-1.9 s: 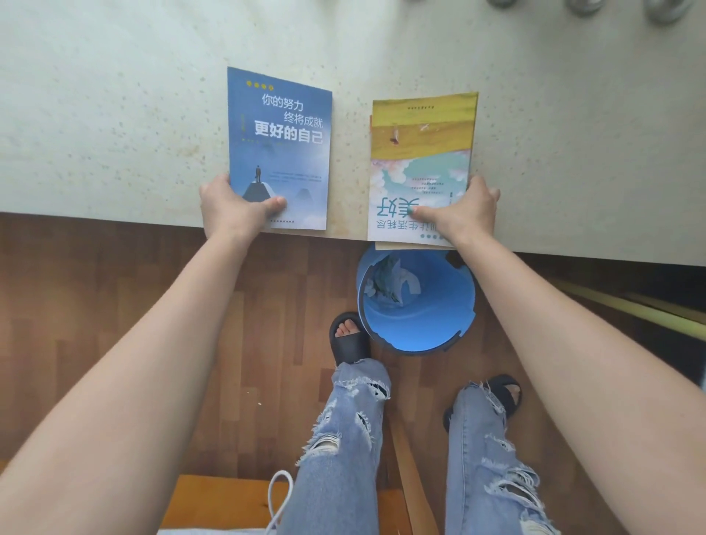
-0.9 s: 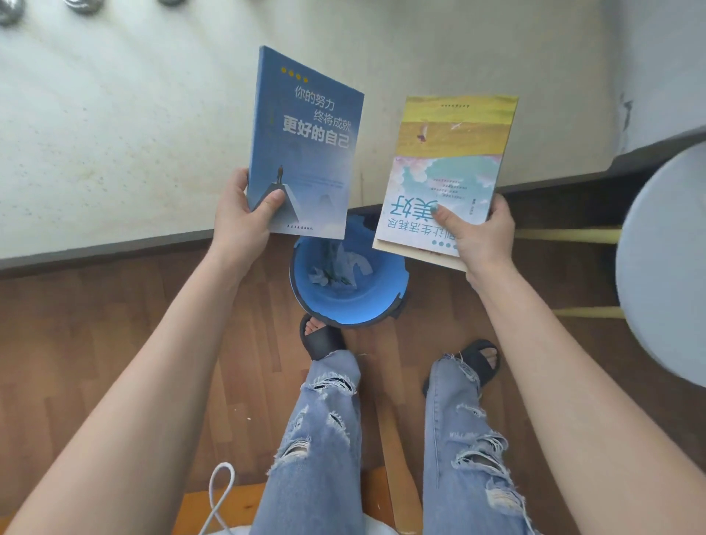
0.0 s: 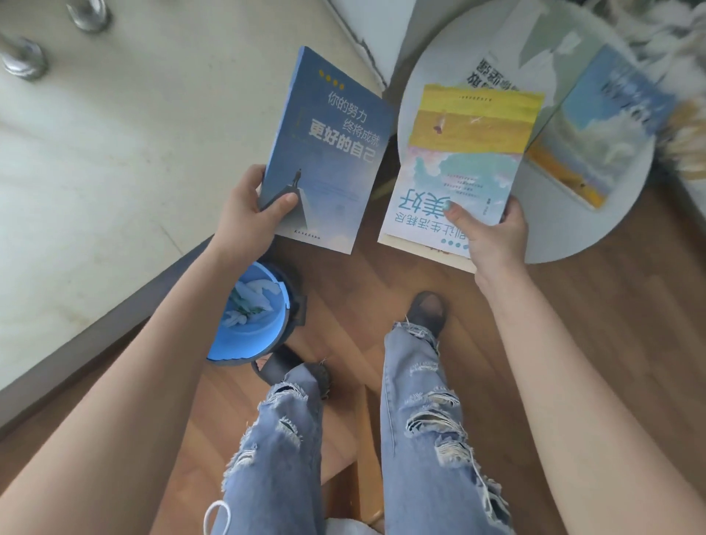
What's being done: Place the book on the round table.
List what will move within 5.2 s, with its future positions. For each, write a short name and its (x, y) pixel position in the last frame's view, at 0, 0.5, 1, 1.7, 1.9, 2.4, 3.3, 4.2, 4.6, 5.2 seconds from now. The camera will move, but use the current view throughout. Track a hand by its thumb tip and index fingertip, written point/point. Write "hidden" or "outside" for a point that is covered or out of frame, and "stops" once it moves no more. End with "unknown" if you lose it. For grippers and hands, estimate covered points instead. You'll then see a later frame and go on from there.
blue book: (328, 153) (491, 121) (553, 62) (539, 65) (542, 67) (541, 68) (538, 69) (535, 81) stops
book stack with yellow and teal cover: (461, 174) (614, 152) (637, 123) (624, 113) (623, 112) (621, 114) (614, 118) (609, 127) stops
left hand: (293, 195)/(291, 176) (445, 155)/(443, 135) (510, 83)/(498, 63) (509, 76)/(484, 55) (513, 99)/(478, 45) (512, 104)/(480, 37) (506, 104)/(481, 40) (565, 46)/outside outside outside
right hand: (446, 207)/(477, 193) (586, 181)/(615, 173) (616, 151)/(632, 150) (606, 134)/(625, 145) (604, 136)/(672, 130) (602, 145)/(671, 134) (597, 146)/(664, 139) (671, 122)/(677, 127) outside outside

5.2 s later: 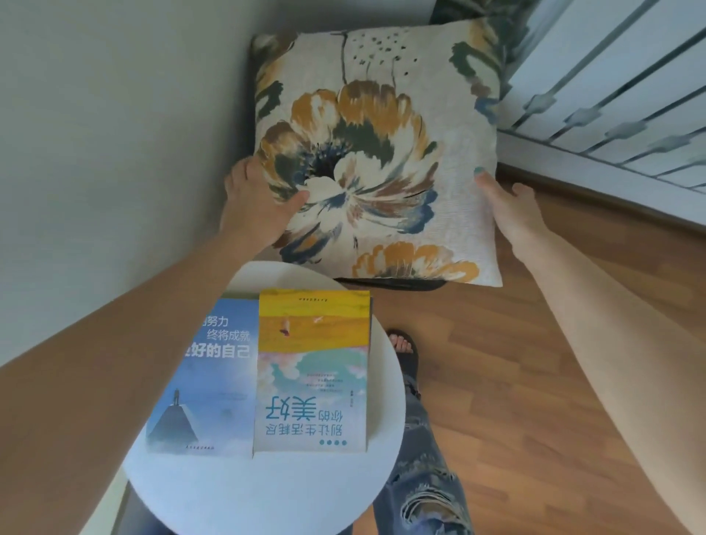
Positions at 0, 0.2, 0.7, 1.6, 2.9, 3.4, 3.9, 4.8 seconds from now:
round white table: (265, 408) (265, 408) (265, 408) (265, 408) (265, 408) (265, 408) (253, 426) (230, 519)
floral cushion: (375, 154) (375, 154) (361, 151) (331, 149) (342, 158) stops
left hand: (306, 188)/(255, 151) (368, 186)/(323, 131) (494, 242)/(502, 183) (406, 262)/(429, 222) (245, 349)/(239, 309) (149, 464)/(112, 429) (181, 455)/(126, 443) (182, 468)/(121, 441)
right hand: (481, 168)/(514, 183) (514, 156)/(500, 190) (538, 229)/(480, 251) (469, 261)/(415, 270) (411, 361)/(417, 326) (380, 415)/(397, 378) (347, 409)/(378, 375) (358, 429)/(387, 390)

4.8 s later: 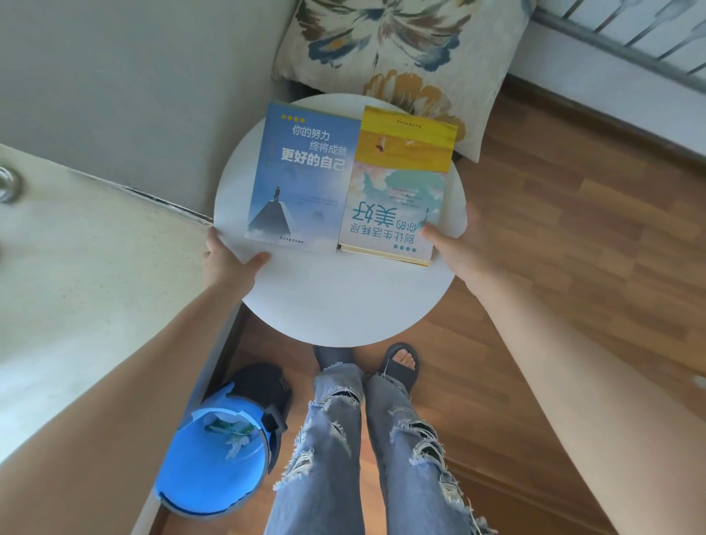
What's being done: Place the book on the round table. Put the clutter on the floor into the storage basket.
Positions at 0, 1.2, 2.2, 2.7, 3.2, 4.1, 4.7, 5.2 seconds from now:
round white table: (341, 221) (359, 401) (359, 401) (359, 401) (359, 401) hidden hidden hidden
left hand: (266, 252)/(214, 227) (310, 264)/(289, 229) (351, 150)/outside unknown
right hand: (421, 227)/(445, 207) (414, 259)/(429, 217) (591, 205)/(601, 45) unknown

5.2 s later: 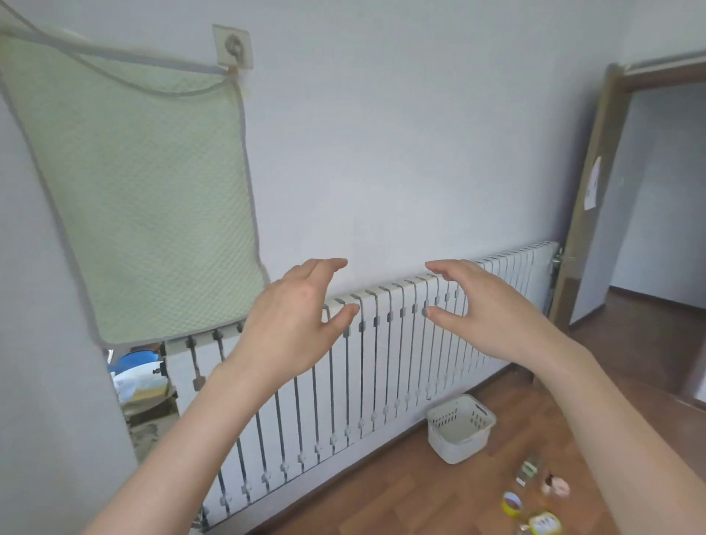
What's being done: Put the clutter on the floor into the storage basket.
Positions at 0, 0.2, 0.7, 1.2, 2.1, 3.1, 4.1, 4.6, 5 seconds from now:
left hand: (358, 297)/(347, 254) (432, 285)/(420, 245) (583, 265)/(566, 235) (599, 253)/(587, 230) (554, 246)/(552, 233) (541, 266)/(536, 257) (506, 336)/(505, 330) (502, 378)/(502, 371) (506, 410)/(507, 403)
right hand: (425, 305)/(426, 258) (494, 296)/(492, 252) (623, 270)/(617, 234) (639, 263)/(636, 234) (583, 254)/(586, 238) (565, 277)/(568, 264) (524, 347)/(529, 335) (521, 387)/(527, 376) (524, 421)/(530, 410)

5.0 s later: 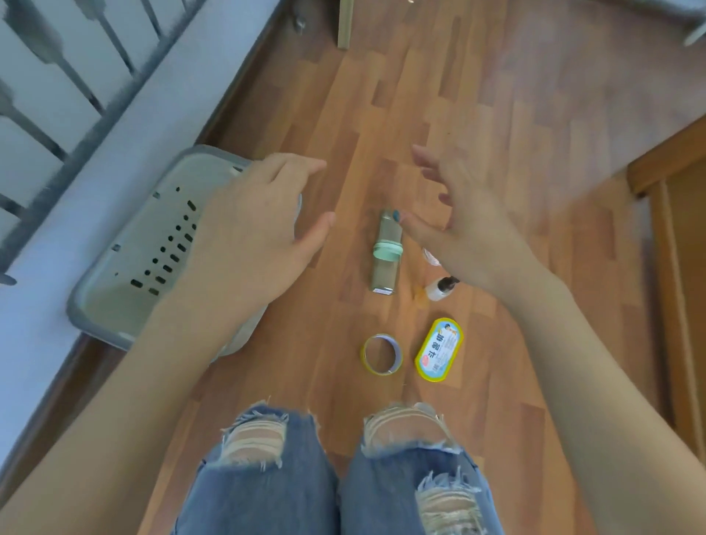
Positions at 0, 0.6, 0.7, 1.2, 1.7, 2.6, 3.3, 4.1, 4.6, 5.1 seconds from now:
yellow tape roll: (382, 354) (382, 354) (382, 354) (382, 354) (387, 358) (341, 290) (184, 261) (209, 265) stops
yellow oval box: (439, 350) (439, 350) (439, 350) (439, 350) (434, 348) (397, 305) (252, 228) (240, 240) (250, 252) (249, 257)
left hand: (327, 209)/(319, 161) (395, 284)/(395, 251) (404, 302)/(401, 270) (387, 390)/(396, 322) (385, 381)/(393, 330) (349, 313)/(336, 258) (201, 281)/(173, 238) (228, 276)/(212, 252) (224, 281)/(198, 253) (222, 279)/(197, 251)
right hand: (402, 214)/(414, 149) (470, 262)/(482, 238) (485, 280)/(498, 261) (432, 335)/(473, 330) (415, 348)/(455, 333) (374, 317)/(396, 265) (234, 248)/(232, 174) (224, 257)/(238, 219) (240, 265)/(243, 231) (237, 274)/(243, 229)

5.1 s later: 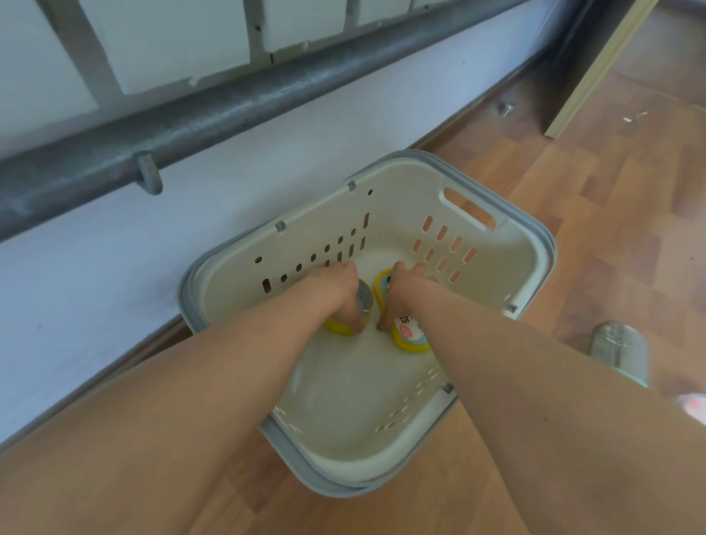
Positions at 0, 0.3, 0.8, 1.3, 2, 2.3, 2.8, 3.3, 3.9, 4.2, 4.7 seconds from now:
yellow oval box: (403, 312) (406, 315) (426, 330) stops
small glass bottle with silver cap: outside outside outside outside outside outside outside outside (673, 518) (539, 355) (332, 297)
pump bottle of amber liquid: outside outside outside outside outside outside outside outside outside outside (435, 265)
left hand: (365, 327)/(345, 278) (380, 333)/(356, 283) (440, 296)/(429, 246) (688, 453)/(678, 363) outside outside outside outside outside/(697, 523) (596, 475)/(565, 375) (342, 361)/(334, 310)
right hand: (379, 328)/(403, 274) (385, 313)/(410, 275) (473, 315)/(474, 258) outside outside outside outside outside outside outside (426, 289)/(430, 227)

